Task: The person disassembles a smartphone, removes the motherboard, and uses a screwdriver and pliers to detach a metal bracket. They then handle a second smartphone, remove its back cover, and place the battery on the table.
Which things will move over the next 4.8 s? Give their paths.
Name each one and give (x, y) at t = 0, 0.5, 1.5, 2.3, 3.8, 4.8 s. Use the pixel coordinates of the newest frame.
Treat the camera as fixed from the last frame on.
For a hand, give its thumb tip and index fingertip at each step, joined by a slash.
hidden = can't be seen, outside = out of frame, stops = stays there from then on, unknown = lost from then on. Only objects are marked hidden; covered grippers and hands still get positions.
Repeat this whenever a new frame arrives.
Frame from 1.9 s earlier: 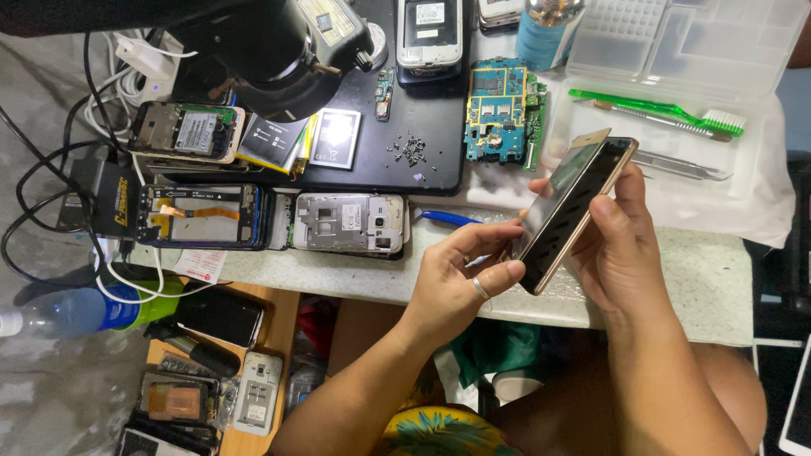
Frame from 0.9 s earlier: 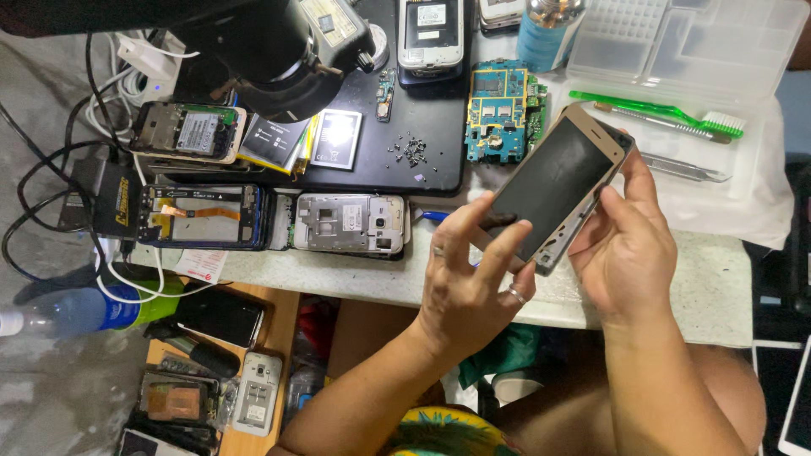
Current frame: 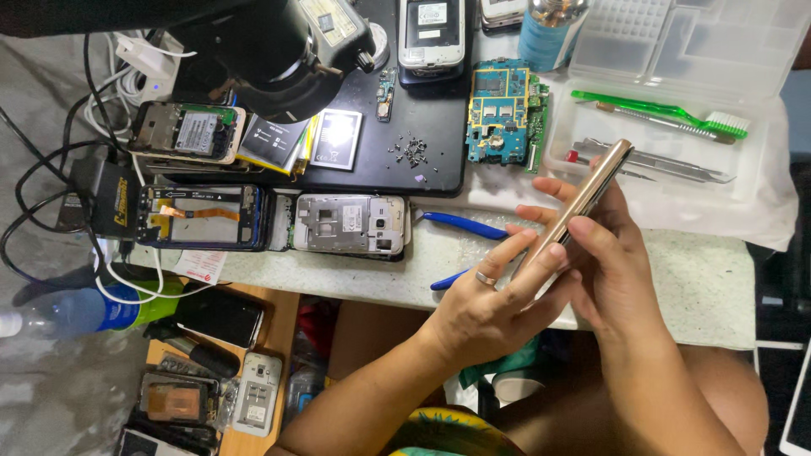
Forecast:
black and gold smartphone: (577, 208) (581, 198) (579, 201) (608, 205) outside (646, 226)
gold phone back cover: (577, 203) (579, 193) (576, 195) (604, 198) outside (641, 216)
blue-handled cutting pliers: (476, 241) (476, 241) (476, 241) (486, 243) (663, 101) (657, 108)
left hand: (553, 297)/(574, 283) (534, 286)/(567, 260) (527, 281)/(563, 246) (491, 274)/(489, 259) (648, 150)/(651, 148) (479, 205)/(469, 176)
right hand: (578, 220)/(587, 157) (571, 215)/(614, 148) (581, 218)/(620, 144) (615, 207)/(632, 134) outside (654, 230)/(726, 175)

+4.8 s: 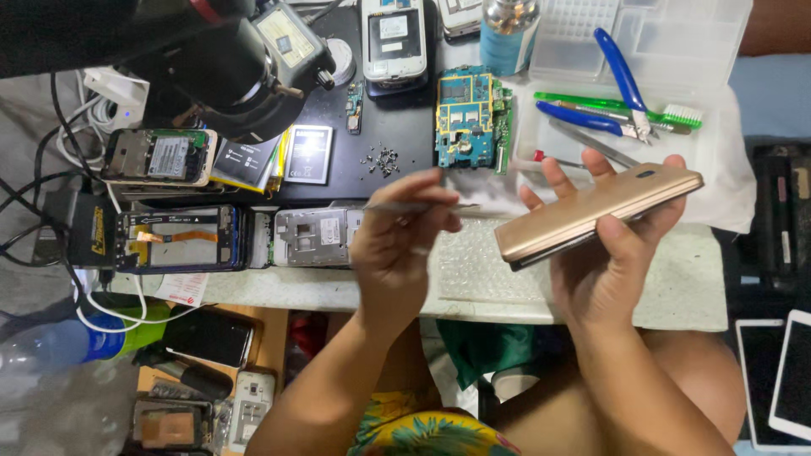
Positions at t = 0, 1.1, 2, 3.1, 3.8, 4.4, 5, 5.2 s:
black and gold smartphone: (601, 218) (561, 221) (562, 222) (545, 223) (533, 228) (525, 233) (541, 223) (526, 231)
gold phone back cover: (596, 209) (560, 213) (561, 213) (542, 215) (532, 222) (524, 227) stops
thin metal pry tool: (418, 206) (411, 271) (463, 346) (441, 361) (525, 351) (548, 352) (539, 342) (566, 361)
left hand: (441, 209)/(429, 182) (453, 254)/(433, 255) (483, 277)/(470, 290) (492, 289)/(477, 300) (549, 287)/(536, 288) (571, 279)/(544, 295) (568, 278)/(545, 281) (582, 288)/(557, 302)
right hand: (605, 221)/(670, 165) (556, 219)/(625, 187) (554, 220)/(626, 189) (534, 229)/(615, 183) (557, 209)/(617, 187) (563, 208)/(618, 192) (549, 211)/(612, 192) (560, 211)/(618, 191)

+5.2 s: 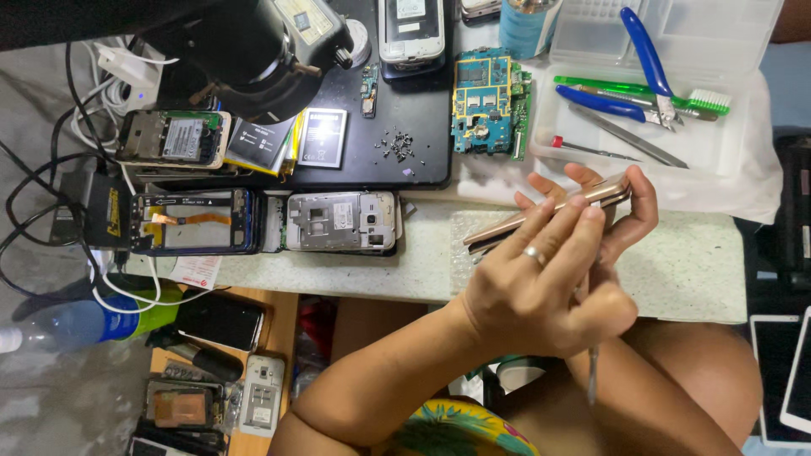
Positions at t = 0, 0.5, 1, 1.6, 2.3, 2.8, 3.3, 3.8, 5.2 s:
black and gold smartphone: (547, 218) (594, 205) (600, 192) (661, 210) (666, 223) (637, 228) (619, 206) (715, 184) (664, 186)
gold phone back cover: (545, 212) (600, 194) (602, 181) (662, 188) (667, 196) (631, 173) (539, 120) (440, 258) (480, 263)
white InnJoo battery: hidden hidden hidden hidden hidden (627, 226) (608, 207) (715, 188) (667, 193)
thin metal pry tool: (592, 348) (526, 296) (517, 296) (490, 339) (497, 324) (462, 270) (406, 221) (328, 264) (339, 279)
left hand: (612, 275)/(584, 289) (559, 256)/(572, 236) (557, 254)/(563, 229) (541, 288)/(534, 284) (549, 260)/(535, 263) (522, 223)/(504, 226) (448, 182)/(447, 184) (369, 244)/(371, 253) (344, 251)/(352, 222)
right hand: (585, 197)/(645, 179) (543, 211)/(632, 181) (548, 209)/(637, 167) (727, 198)/(699, 155) (734, 220)/(707, 165) (698, 206)/(669, 141) (682, 195)/(650, 111) (761, 173)/(717, 138) (734, 187)/(660, 149)

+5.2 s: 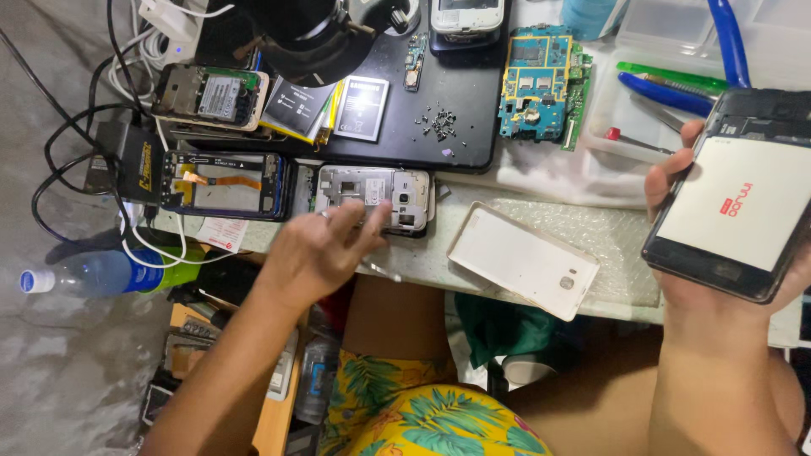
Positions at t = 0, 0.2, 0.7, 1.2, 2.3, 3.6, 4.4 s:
black and gold smartphone: (738, 194) (738, 195) (733, 197) (738, 197) (682, 209) (675, 212) (655, 201)
white InnJoo battery: (740, 201) (735, 205) (732, 206) (735, 205) (655, 223) (662, 227) (650, 213)
thin metal pry tool: (367, 263) (377, 272) (405, 296) (439, 326) (572, 312) (406, 254) (557, 308)
stack of silver phone frames: (373, 200) (373, 197) (374, 196) (433, 245) (508, 247) (377, 205) (378, 205)
left hand: (374, 235)/(385, 206) (359, 219)/(390, 195) (383, 205)/(396, 190) (457, 263)/(454, 256) (569, 280)/(583, 266) (431, 239)/(409, 215) (589, 307)/(591, 295)
right hand: outside/(738, 151) outside/(738, 154) outside/(734, 152) outside/(736, 151) (721, 227)/(690, 151) (750, 215)/(661, 146) (730, 192)/(643, 139)

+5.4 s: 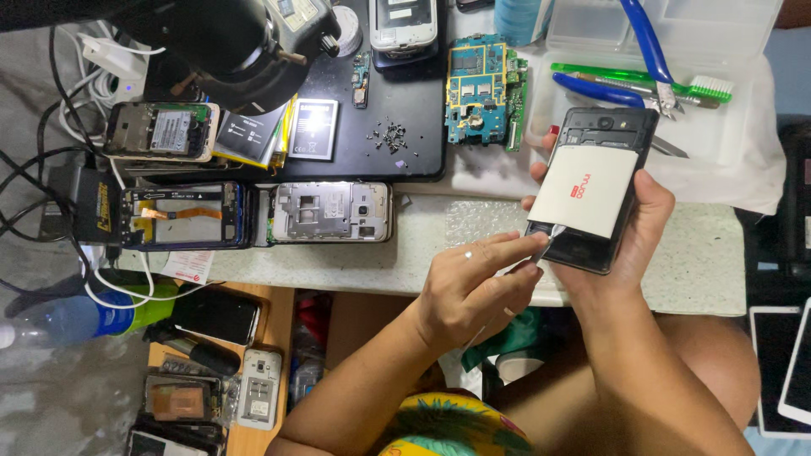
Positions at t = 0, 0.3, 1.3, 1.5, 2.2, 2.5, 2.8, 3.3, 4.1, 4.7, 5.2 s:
black and gold smartphone: (592, 190) (592, 191) (580, 198) (584, 193) (579, 191) (574, 190) (562, 198) (560, 202) stops
white InnJoo battery: (584, 190) (584, 198) (417, 167) (318, 121) (325, 121) stops
thin metal pry tool: (517, 276) (480, 269) (387, 250) (422, 267) (524, 315) (531, 303) (526, 308) (528, 308) (504, 303) (484, 299) (476, 295)
left hand: (535, 275)/(532, 267) (524, 312)/(499, 298) (371, 208)/(379, 171) (309, 143)/(309, 130) (551, 296)/(550, 246) (546, 276)/(557, 246) (544, 283)/(545, 256) (542, 286)/(546, 259) (544, 290)/(552, 263) (506, 260)/(509, 229) (496, 253)/(500, 228)
right hand: (650, 169)/(574, 134) (643, 172)/(577, 135) (618, 179)/(557, 140) (639, 165)/(562, 137) (644, 156)/(562, 130) (640, 164)/(555, 132) (632, 165)/(543, 138) (630, 163)/(542, 140) (613, 166)/(540, 145) (608, 179)/(599, 123) (591, 181)/(602, 136)

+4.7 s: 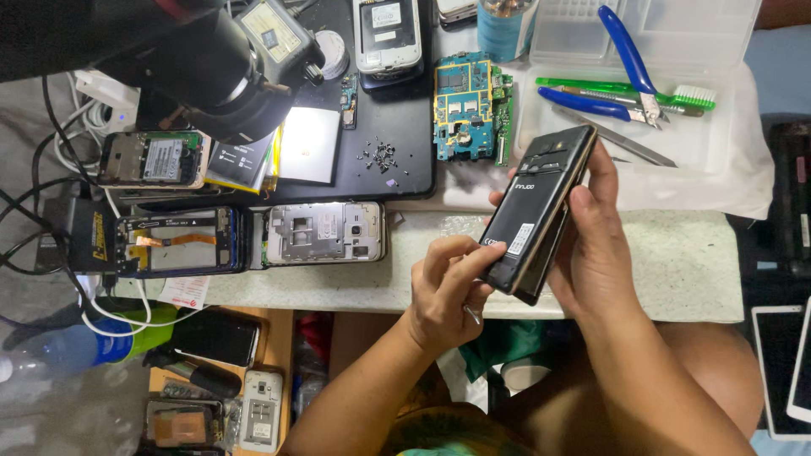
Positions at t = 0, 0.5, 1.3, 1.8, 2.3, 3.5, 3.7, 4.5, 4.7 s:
black and gold smartphone: (539, 213) (535, 214) (531, 214) (529, 215) (528, 218) (541, 231) (532, 235) (520, 235) (519, 234)
thin metal pry tool: (471, 313) (462, 310) (464, 306) (462, 305) (455, 302) hidden hidden hidden hidden
left hand: (492, 273)/(492, 243) (481, 267)/(483, 242) (477, 262)/(479, 238) (477, 266)/(476, 241) (471, 265)/(471, 238) (539, 304)/(514, 226) (529, 312)/(500, 226) (514, 309)/(490, 209) (513, 304)/(487, 209)
right hand: (583, 191)/(575, 135) (570, 192)/(580, 147) (573, 187)/(570, 147) (573, 183)/(559, 156) (578, 180)/(564, 157) (548, 251)/(602, 176) (537, 273)/(595, 193) (535, 297)/(626, 182) (539, 294)/(620, 179)

